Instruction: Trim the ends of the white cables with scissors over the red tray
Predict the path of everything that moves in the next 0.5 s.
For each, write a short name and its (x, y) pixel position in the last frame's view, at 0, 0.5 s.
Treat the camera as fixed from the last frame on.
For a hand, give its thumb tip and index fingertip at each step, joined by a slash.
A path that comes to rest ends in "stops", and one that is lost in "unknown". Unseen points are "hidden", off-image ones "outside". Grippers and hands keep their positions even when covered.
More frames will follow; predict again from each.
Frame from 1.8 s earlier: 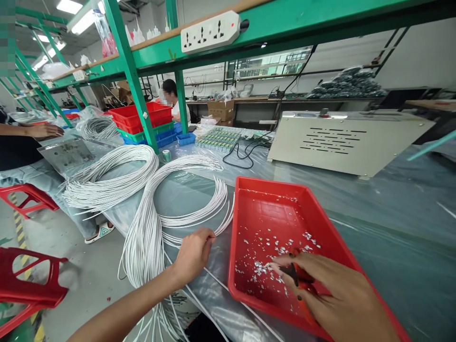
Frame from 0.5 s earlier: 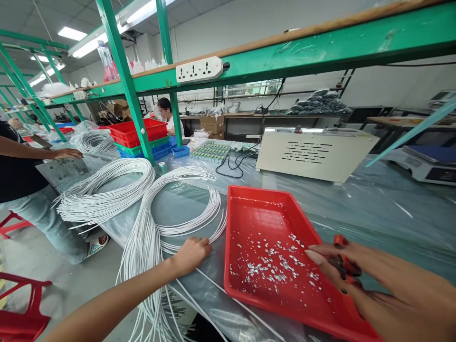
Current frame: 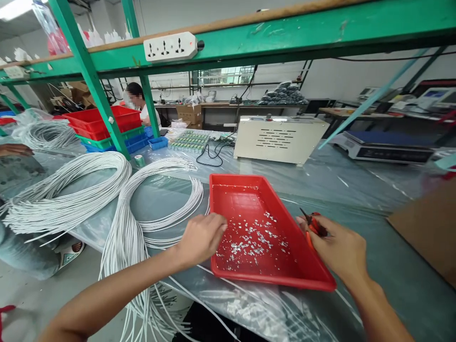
left hand: (225, 228)/(224, 229) (210, 251)/(221, 247)
right hand: (302, 221)/(310, 232) (308, 228)/(320, 238)

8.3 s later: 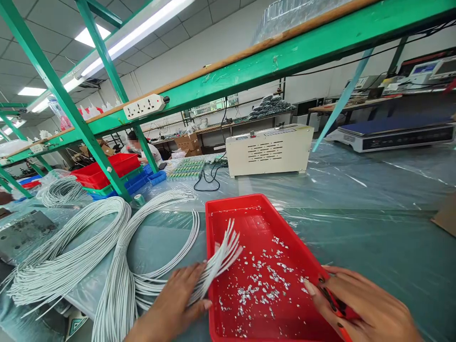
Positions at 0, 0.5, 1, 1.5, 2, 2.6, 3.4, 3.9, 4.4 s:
red-handled scissors: (335, 304) (324, 306) (315, 308) (267, 292) (272, 307) (268, 314) (269, 317) stops
single white cable: hidden hidden (155, 327) (167, 330) (173, 321) (175, 320) (174, 328) stops
left hand: (205, 295)/(205, 264) (215, 272)/(217, 253) (213, 278)/(217, 272) (233, 279)/(243, 284) (237, 285)/(247, 295) (242, 295)/(248, 310) (241, 306)/(251, 308) (243, 301)/(248, 312) (240, 301)/(247, 310)
right hand: (312, 294)/(332, 312) (300, 291)/(321, 312) (286, 285)/(306, 311) (250, 277)/(258, 287) (252, 303)/(279, 314) (246, 313)/(275, 323) (247, 310)/(275, 328) (250, 311)/(273, 329) (256, 309)/(276, 328)

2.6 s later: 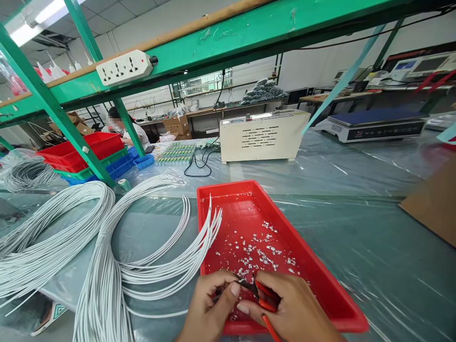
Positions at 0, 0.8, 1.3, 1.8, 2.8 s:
red-handled scissors: (261, 298) (262, 301) (262, 302) (262, 303) (276, 296)
single white cable: (165, 315) (165, 324) (164, 325) (164, 328) (172, 314)
left hand: (238, 285)/(242, 297) (236, 294)/(246, 296) (239, 290)/(243, 300) (235, 290)/(242, 298) (241, 307)/(249, 287)
right hand: (239, 299)/(268, 306) (241, 297)/(267, 311) (243, 297)/(265, 312) (249, 294)/(268, 310) (244, 294)/(251, 299)

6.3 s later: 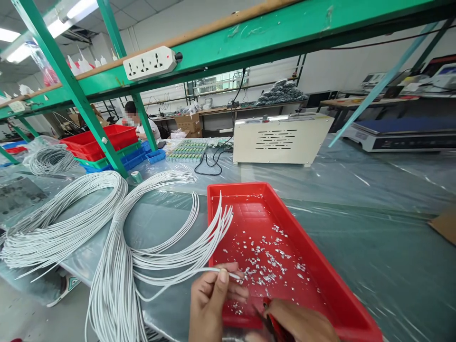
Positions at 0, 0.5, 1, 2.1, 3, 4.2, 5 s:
red-handled scissors: hidden (277, 288) (279, 286) (281, 281) (278, 284) (283, 301) (278, 269)
single white cable: (175, 280) (178, 306) (174, 303) (176, 298) (176, 301) (167, 302) (169, 307)
left hand: (231, 271)/(238, 268) (239, 285)/(248, 268) (240, 296)/(243, 279) (242, 288)/(252, 286) (246, 280)/(253, 294) (252, 299)/(261, 325) (251, 299)/(249, 307)

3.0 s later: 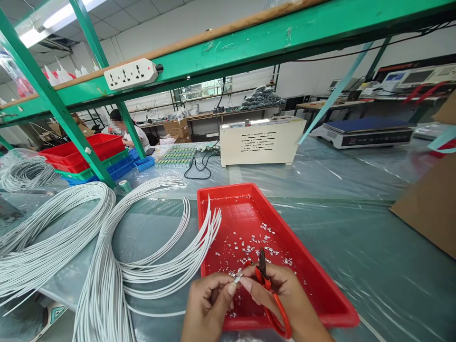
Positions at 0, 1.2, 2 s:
red-handled scissors: (266, 282) (270, 299) (266, 267)
single white cable: (167, 314) (157, 317) (160, 322)
left hand: (236, 283)/(243, 296) (241, 301)/(251, 326) (241, 302)/(240, 309)
right hand: (239, 284)/(238, 282) (248, 300)/(247, 306) (263, 266)/(254, 262)

